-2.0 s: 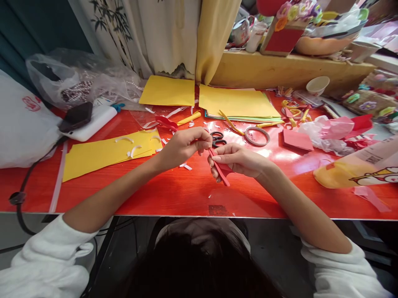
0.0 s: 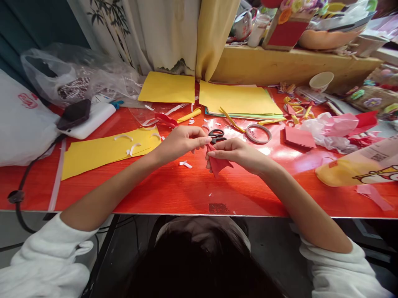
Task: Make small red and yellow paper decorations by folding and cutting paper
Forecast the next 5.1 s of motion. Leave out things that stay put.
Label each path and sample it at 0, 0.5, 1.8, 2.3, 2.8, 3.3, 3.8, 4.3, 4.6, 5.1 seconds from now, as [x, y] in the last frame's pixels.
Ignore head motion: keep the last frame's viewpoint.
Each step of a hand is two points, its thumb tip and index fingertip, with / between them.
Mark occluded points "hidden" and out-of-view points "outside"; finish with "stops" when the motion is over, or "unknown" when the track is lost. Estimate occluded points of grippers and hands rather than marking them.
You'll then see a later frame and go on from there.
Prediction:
folded red paper piece: [217, 162] [215, 162] [213, 163] [210, 160] [207, 163] [210, 165] [208, 165] [209, 160] stops
left hand: [213, 140]/[207, 147] [209, 139]/[206, 146] [215, 147]/[207, 151] [217, 144]/[209, 148] [216, 148]/[205, 153] [217, 147]/[208, 150] [207, 143]/[198, 147] [208, 141]/[199, 149] [202, 130]/[197, 138] [206, 141]/[199, 148]
right hand: [208, 153]/[209, 164] [206, 153]/[206, 163] [208, 159]/[206, 165] [207, 158]/[204, 164] [203, 161]/[200, 170] [202, 164]/[203, 176] [201, 167]/[204, 177] [202, 161]/[205, 173] stops

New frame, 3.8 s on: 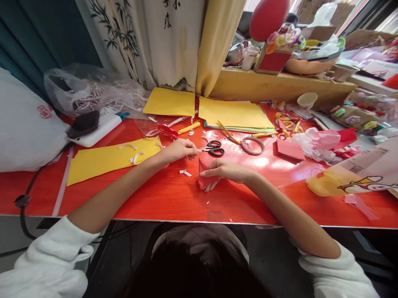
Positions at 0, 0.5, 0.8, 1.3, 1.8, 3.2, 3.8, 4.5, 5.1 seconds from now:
folded red paper piece: [206, 174] [208, 169] [207, 170] [207, 170] [206, 170] [215, 155] [212, 150] stops
left hand: [206, 154]/[198, 158] [207, 152]/[198, 159] [201, 142]/[197, 149] [205, 152]/[198, 158] [208, 154]/[202, 156] [206, 158]/[210, 156] [205, 154]/[204, 155] [205, 151]/[206, 150] [206, 153]/[208, 153]
right hand: [200, 176]/[203, 186] [201, 171]/[204, 182] [201, 172]/[204, 182] [200, 171]/[203, 182] [201, 168]/[201, 178] [212, 148]/[215, 153] [209, 153]/[206, 150] [209, 158]/[206, 150] [208, 156]/[204, 154]

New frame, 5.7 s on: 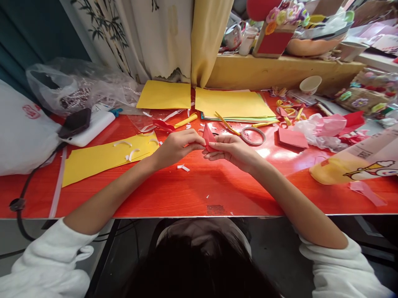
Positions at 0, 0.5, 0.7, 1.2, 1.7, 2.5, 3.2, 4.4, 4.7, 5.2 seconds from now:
left hand: [202, 146]/[204, 147] [202, 146]/[202, 147] [204, 147]/[201, 148] [204, 147]/[201, 146] [204, 146]/[200, 146] [202, 142]/[200, 143] [202, 142]/[202, 143] [201, 141]/[202, 139] stops
right hand: [208, 145]/[208, 147] [205, 148]/[204, 150] [205, 147]/[206, 150] [204, 150]/[203, 151] [204, 151]/[202, 151] [208, 136]/[203, 147] [200, 151]/[202, 153] [203, 144]/[202, 153] [205, 140]/[201, 151] [200, 150]/[201, 154]

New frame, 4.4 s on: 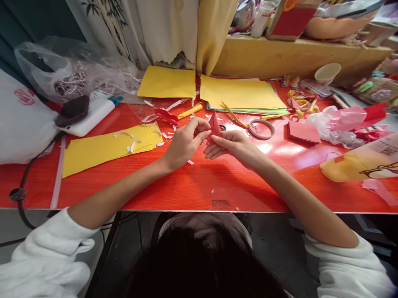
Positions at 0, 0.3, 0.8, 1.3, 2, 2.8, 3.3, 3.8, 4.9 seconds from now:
folded red paper piece: [215, 128] [214, 129] [214, 130] [214, 130] [214, 133] [217, 140] [217, 145] [219, 144] [215, 147]
left hand: [208, 133]/[209, 130] [207, 132]/[209, 130] [209, 133]/[207, 130] [214, 132]/[203, 142] [215, 131]/[203, 144] [214, 138]/[209, 145] [213, 143]/[207, 150] [218, 141]/[212, 148] [215, 143]/[209, 151]
right hand: [210, 135]/[208, 145] [212, 131]/[207, 143] [207, 142]/[208, 146] [207, 143]/[208, 147] [211, 137]/[210, 144] [215, 133]/[222, 145] [217, 130]/[222, 141] [221, 126]/[222, 139] [213, 132]/[222, 142]

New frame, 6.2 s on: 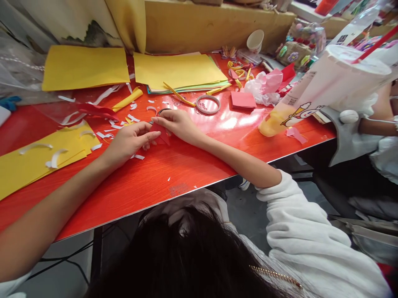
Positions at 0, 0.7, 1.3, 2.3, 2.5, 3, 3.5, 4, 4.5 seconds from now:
folded red paper piece: [160, 134] [149, 131] [149, 129] [146, 126] [148, 129] [148, 129] [140, 124] stops
left hand: [161, 135]/[157, 138] [153, 126]/[152, 129] [147, 120]/[151, 122] [146, 123]/[145, 116] [147, 124]/[148, 122] [149, 127]/[154, 119] [142, 123]/[139, 104] [145, 126]/[142, 102] [142, 119]/[139, 106]
right hand: [152, 117]/[164, 128] [155, 120]/[161, 124] [152, 124]/[156, 127] [148, 127]/[152, 130] [148, 129]/[152, 131] [148, 121]/[152, 129] [144, 126]/[146, 132] [141, 125]/[146, 127] [149, 135]/[141, 134]

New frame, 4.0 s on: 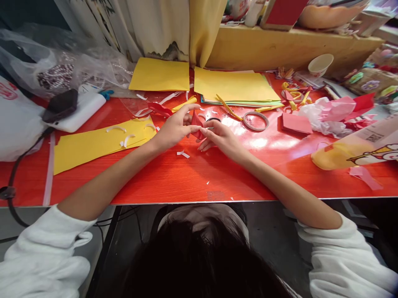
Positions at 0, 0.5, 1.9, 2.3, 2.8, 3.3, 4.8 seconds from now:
folded red paper piece: [197, 125] [198, 125] [203, 115] [204, 116] [204, 117] [205, 119] [201, 118]
left hand: [200, 129]/[203, 108] [201, 123]/[200, 111] [208, 122]/[211, 123] [209, 122]/[213, 123] [210, 122]/[213, 124] [211, 125]/[211, 128] [206, 122]/[197, 136]
right hand: [202, 128]/[201, 130] [206, 138]/[199, 135] [210, 123]/[208, 126] [210, 123]/[208, 112] [209, 123]/[206, 118] [209, 123]/[209, 122] [206, 125]/[208, 133]

